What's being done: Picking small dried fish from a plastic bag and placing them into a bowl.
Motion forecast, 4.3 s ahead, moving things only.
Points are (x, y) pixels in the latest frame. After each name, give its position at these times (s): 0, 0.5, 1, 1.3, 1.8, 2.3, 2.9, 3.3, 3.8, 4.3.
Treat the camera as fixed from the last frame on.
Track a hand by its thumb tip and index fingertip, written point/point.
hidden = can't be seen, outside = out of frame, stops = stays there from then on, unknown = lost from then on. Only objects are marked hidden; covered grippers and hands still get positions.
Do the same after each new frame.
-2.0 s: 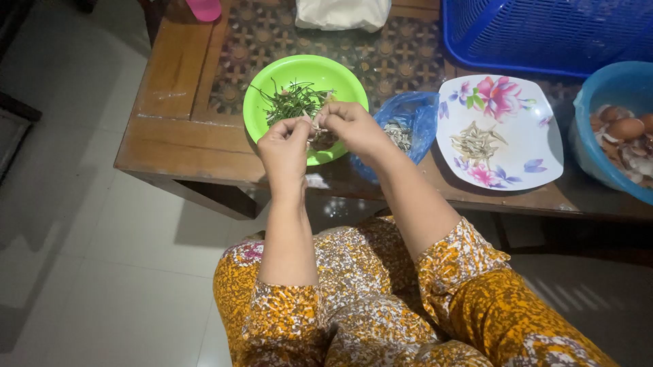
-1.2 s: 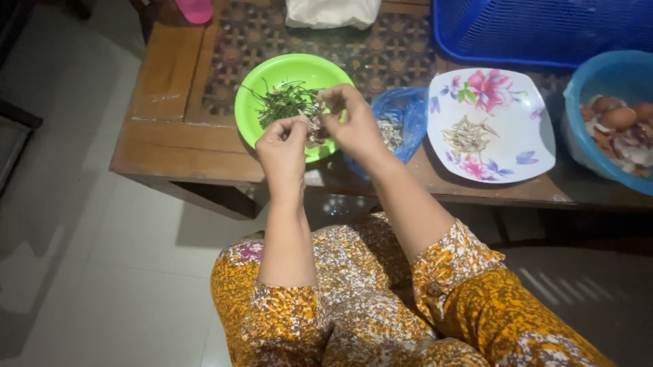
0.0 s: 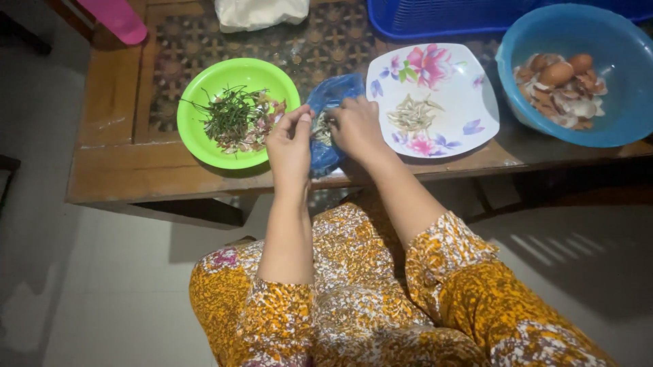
small dried fish: hidden (328, 110) (309, 114) (322, 109) (281, 117) (247, 126) (241, 134) (241, 134) (243, 135) (248, 133)
left hand: (306, 117)/(308, 107) (292, 125)/(296, 118) (303, 121)/(306, 118) (315, 126)/(313, 119) (277, 119)/(280, 119) (241, 131)/(246, 131) (233, 135)/(236, 134) stops
right hand: (332, 126)/(331, 118) (332, 110)/(332, 107) (315, 113)/(314, 105) (327, 106)/(325, 95) (287, 116)/(287, 113) (248, 126)/(254, 124) (241, 130)/(244, 133) (246, 129)/(244, 130) (244, 130)/(248, 129) (250, 123)/(245, 122)

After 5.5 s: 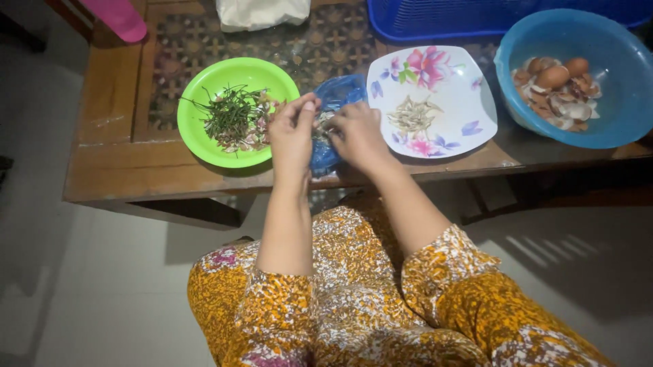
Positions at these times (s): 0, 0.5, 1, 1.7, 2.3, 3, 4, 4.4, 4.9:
blue plastic bag of dried fish: (329, 120) (329, 120) (329, 120) (329, 120) (329, 120) (329, 120) (329, 120) (322, 122) (313, 123)
small dried fish: hidden hidden (284, 120) (247, 126) (243, 129) (243, 129) hidden hidden hidden
left hand: (311, 104)/(314, 95) (288, 117)/(292, 110) (279, 120)/(280, 117) (237, 131)/(239, 131) (235, 134)/(237, 131) (235, 136)/(237, 133) (326, 118)/(331, 107) (311, 146)/(312, 135) (301, 150)/(302, 143)
right hand: (334, 137)/(331, 125) (330, 127)/(331, 124) (288, 123)/(291, 120) (251, 122)/(251, 124) (242, 122)/(243, 128) (251, 124)/(244, 125) (368, 116)/(366, 103) (341, 141)/(344, 133) (324, 144)/(327, 134)

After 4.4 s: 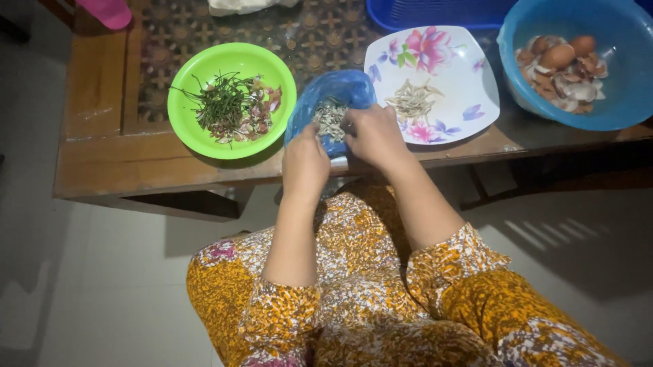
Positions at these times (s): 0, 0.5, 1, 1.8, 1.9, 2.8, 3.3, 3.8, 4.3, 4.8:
small dried fish: hidden hidden hidden (321, 124) (313, 125) (245, 122) (235, 121) (231, 126) (232, 126) (274, 114)
left hand: (316, 139)/(317, 129) (306, 144)/(307, 136) (307, 146)/(306, 138) (303, 128)/(300, 118) (306, 129)/(302, 118) (240, 126)/(237, 124) (230, 128)/(227, 126) (225, 130)/(223, 127) (224, 132)/(221, 129) (272, 119)/(271, 114)
right hand: (347, 134)/(349, 126) (329, 138)/(332, 127) (337, 123)/(336, 110) (329, 125)/(328, 120) (323, 128)/(323, 124) (250, 120)/(250, 120) (243, 121)/(240, 125) (234, 120)/(234, 122) (241, 122)/(239, 120) (275, 112)/(277, 113)

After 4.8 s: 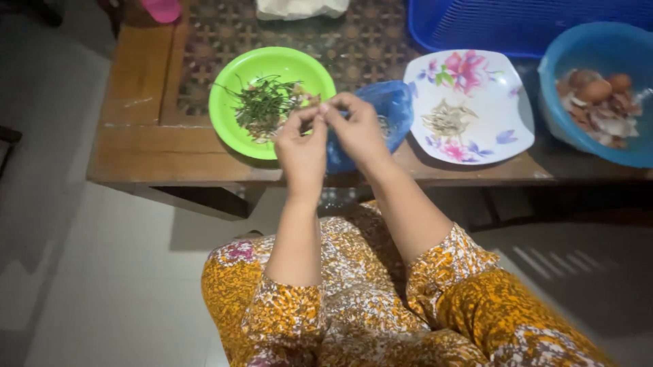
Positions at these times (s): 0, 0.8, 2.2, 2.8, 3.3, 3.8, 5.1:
small dried fish: hidden hidden (305, 118) (285, 117) stops
left hand: (321, 115)/(320, 110) (362, 106)/(365, 96) (297, 113)/(296, 99) (281, 119)/(280, 113) (281, 114)/(279, 110) (277, 115)/(276, 109) (285, 114)/(284, 108)
right hand: (323, 109)/(323, 110) (379, 115)/(379, 108) (313, 121)/(311, 118) (289, 114)/(289, 115) (286, 112)/(284, 113) (283, 110)/(282, 113) (287, 109)/(288, 108)

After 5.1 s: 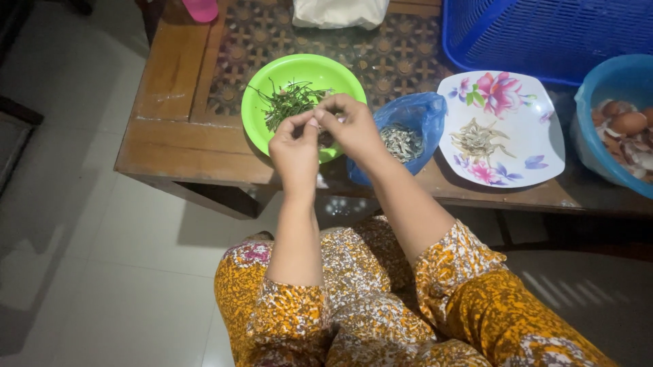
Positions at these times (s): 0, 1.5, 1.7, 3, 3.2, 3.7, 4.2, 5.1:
small dried fish: hidden hidden hidden (387, 125) (386, 126) (391, 129) (392, 132) (371, 132)
left hand: (314, 119)/(314, 113) (371, 131)/(379, 119) (366, 132)/(374, 121) (382, 123)/(384, 125) (379, 120)/(381, 121) (385, 122)/(385, 122) (390, 128)/(388, 130) (362, 123)/(366, 123)
right hand: (317, 115)/(318, 113) (401, 135)/(400, 126) (401, 137)/(401, 132) (397, 123)/(394, 122) (395, 129)/(392, 129) (400, 131)/(397, 126) (402, 132)/(396, 133) (380, 129)/(376, 133)

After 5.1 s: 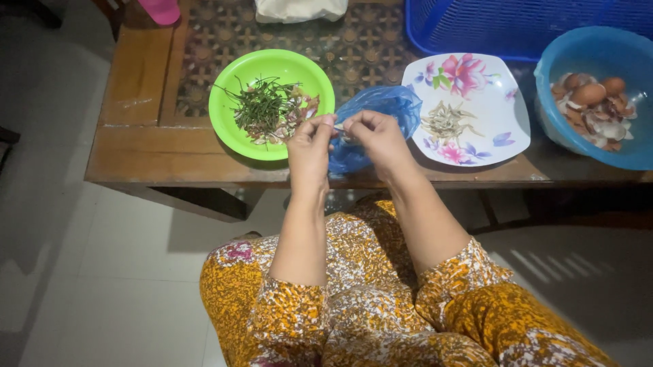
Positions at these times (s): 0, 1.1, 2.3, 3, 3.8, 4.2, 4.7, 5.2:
small dried fish: hidden hidden (356, 117) (336, 121) (325, 113) (439, 98) hidden hidden
left hand: (328, 119)/(333, 118) (394, 112)/(402, 112) (353, 121)/(355, 121) (332, 123)/(333, 123) (323, 120)/(321, 118) (392, 116)/(392, 103) (355, 120)/(360, 106) (354, 118)/(361, 115)
right hand: (347, 124)/(344, 128) (438, 106)/(433, 102) (370, 112)/(362, 112) (344, 118)/(339, 120) (325, 110)/(326, 110) (441, 94)/(439, 95) (392, 122)/(385, 109) (379, 113)/(382, 108)

